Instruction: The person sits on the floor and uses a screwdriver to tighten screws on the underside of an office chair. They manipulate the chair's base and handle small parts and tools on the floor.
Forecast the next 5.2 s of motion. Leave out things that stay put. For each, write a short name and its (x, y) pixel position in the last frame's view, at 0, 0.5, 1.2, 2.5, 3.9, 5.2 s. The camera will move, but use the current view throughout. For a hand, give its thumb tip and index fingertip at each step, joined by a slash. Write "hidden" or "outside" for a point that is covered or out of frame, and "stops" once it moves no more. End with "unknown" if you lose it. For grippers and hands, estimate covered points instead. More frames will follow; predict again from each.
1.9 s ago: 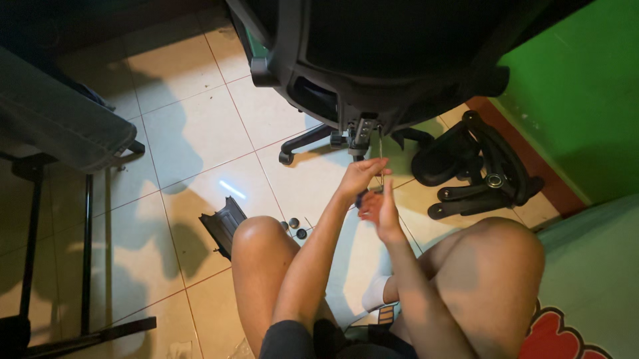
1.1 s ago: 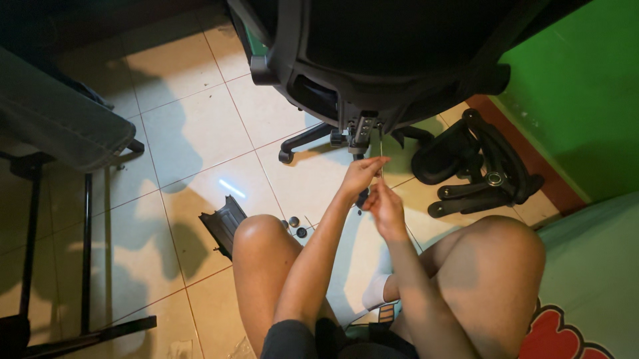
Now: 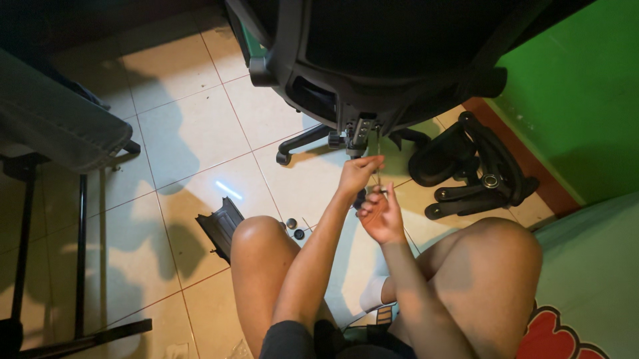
silver L-shaped hex key: (378, 162) (376, 161) (381, 161) (373, 158) (364, 169) (366, 161)
left hand: (380, 160)/(382, 157) (379, 162)/(383, 158) (383, 158)/(391, 155) (376, 158)/(384, 158) (370, 169)/(366, 169) (363, 170)/(363, 170)
right hand: (392, 184)/(379, 191) (390, 189)/(363, 197) (387, 180)/(380, 184) (373, 186)/(365, 186) (381, 134)/(378, 145) (387, 143)/(376, 140)

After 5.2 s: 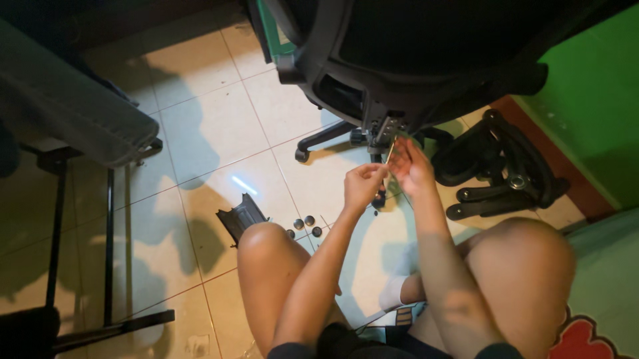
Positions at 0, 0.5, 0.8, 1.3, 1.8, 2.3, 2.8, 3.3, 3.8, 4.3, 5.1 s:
silver L-shaped hex key: (388, 160) (402, 162) (402, 163) (400, 163) (401, 166) (400, 164) (400, 164) (397, 165) (399, 163) (389, 167) (395, 165)
left hand: (385, 168)/(385, 168) (400, 175)/(399, 174) (403, 185)/(401, 185) (399, 188)/(403, 188) (395, 186)/(402, 187) (394, 186)/(402, 186) (404, 188)/(389, 190) (399, 181)/(406, 199) (397, 182)/(395, 196) (398, 187)/(390, 188) (390, 181)/(396, 190)
right hand: (411, 141)/(399, 138) (407, 138)/(401, 137) (404, 136)/(398, 135) (403, 134)/(397, 134) (404, 134)/(401, 134) (402, 133)/(399, 131) (400, 132)/(399, 131) (402, 130)/(398, 135) (402, 135)/(399, 133) stops

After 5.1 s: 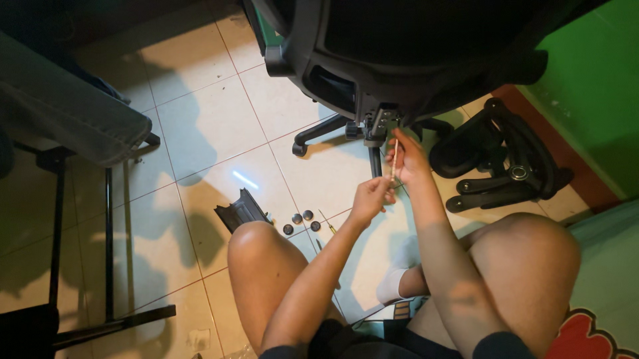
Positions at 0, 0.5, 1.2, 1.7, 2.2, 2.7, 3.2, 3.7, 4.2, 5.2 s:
silver L-shaped hex key: (394, 162) (396, 161) (398, 166) (394, 164) (396, 165) (390, 162) (391, 158) (396, 160) (374, 195) (344, 208)
small metal bolt: hidden hidden hidden hidden hidden hidden hidden (397, 133) (386, 155) (379, 216)
left hand: (389, 178)/(396, 186) (395, 183)/(390, 184) (400, 188)/(393, 189) (394, 182)/(398, 187) (395, 185)/(392, 191) (366, 163)/(391, 176) (390, 176)/(387, 178) (396, 187)/(397, 194) (363, 208)/(365, 216) (336, 218)/(333, 218)
right hand: (399, 132)/(394, 133) (400, 133)/(396, 132) (406, 128)/(402, 133) (405, 132)/(398, 129) (403, 130)/(399, 129) (400, 134)/(397, 134) (408, 130)/(397, 133) (401, 133)/(395, 137) (389, 153)/(385, 158) (382, 219)/(381, 221)

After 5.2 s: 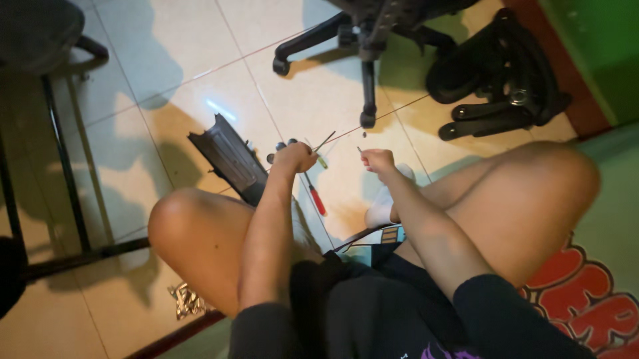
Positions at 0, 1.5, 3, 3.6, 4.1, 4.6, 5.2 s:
silver L-shaped hex key: (323, 144) hidden (353, 77) (367, 75) (369, 73) stops
small metal bolt: (359, 150) (270, 185) hidden hidden hidden hidden hidden
left hand: (313, 155)/(310, 155) (229, 170)/(228, 177) (354, 100)/(360, 106) (367, 97)/(372, 102) (367, 91)/(369, 95) (369, 95)/(378, 109) (375, 104)/(380, 107)
right hand: (363, 153)/(361, 155) (269, 188)/(273, 185) (353, 46)/(344, 44) (371, 41)/(365, 43) (372, 38)/(367, 38) (376, 35)/(371, 38) (375, 36)/(366, 43)

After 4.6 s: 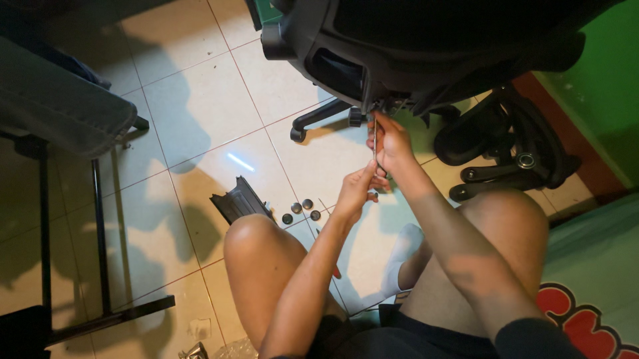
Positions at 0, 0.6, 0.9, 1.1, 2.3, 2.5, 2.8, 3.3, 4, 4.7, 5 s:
silver L-shaped hex key: (375, 143) (376, 146) (370, 150) (369, 152) (368, 142) (369, 143) (370, 154) (368, 151) (369, 146) (369, 148) (366, 154)
left hand: (373, 163)/(382, 176) (378, 171)/(384, 174) (370, 170)/(377, 173) (379, 172)/(375, 176) (368, 166)/(368, 172) (367, 167)/(373, 173) (360, 165)/(372, 173) (359, 170)/(363, 164) (371, 173)/(364, 174) (377, 173)/(364, 174) (369, 173)/(362, 175)
right hand: (377, 114)/(373, 117) (376, 115)/(369, 120) (370, 118)/(365, 119) (369, 118)/(366, 120) (377, 115)/(370, 119) (375, 114)/(364, 124) (374, 113)/(369, 122) (377, 117)/(369, 118) (374, 119)/(369, 120) (369, 121)/(363, 124) (365, 120)/(363, 124)

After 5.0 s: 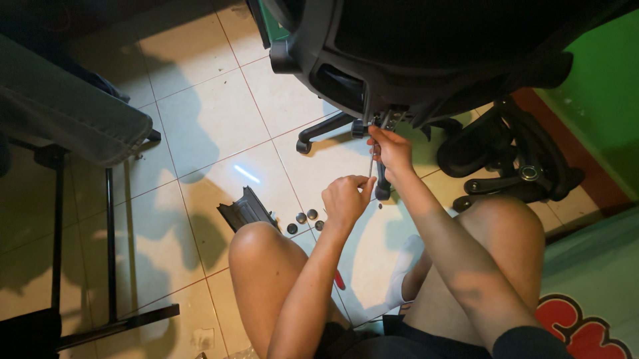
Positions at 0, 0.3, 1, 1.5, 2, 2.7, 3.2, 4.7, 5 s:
left hand: (374, 179)/(368, 181) (375, 175)/(383, 178) (374, 173)/(379, 178) (377, 180)/(366, 180) (378, 183)/(374, 189) (370, 181)/(363, 182) (370, 177)/(369, 180) (368, 182)/(374, 190) (377, 186)/(368, 185)

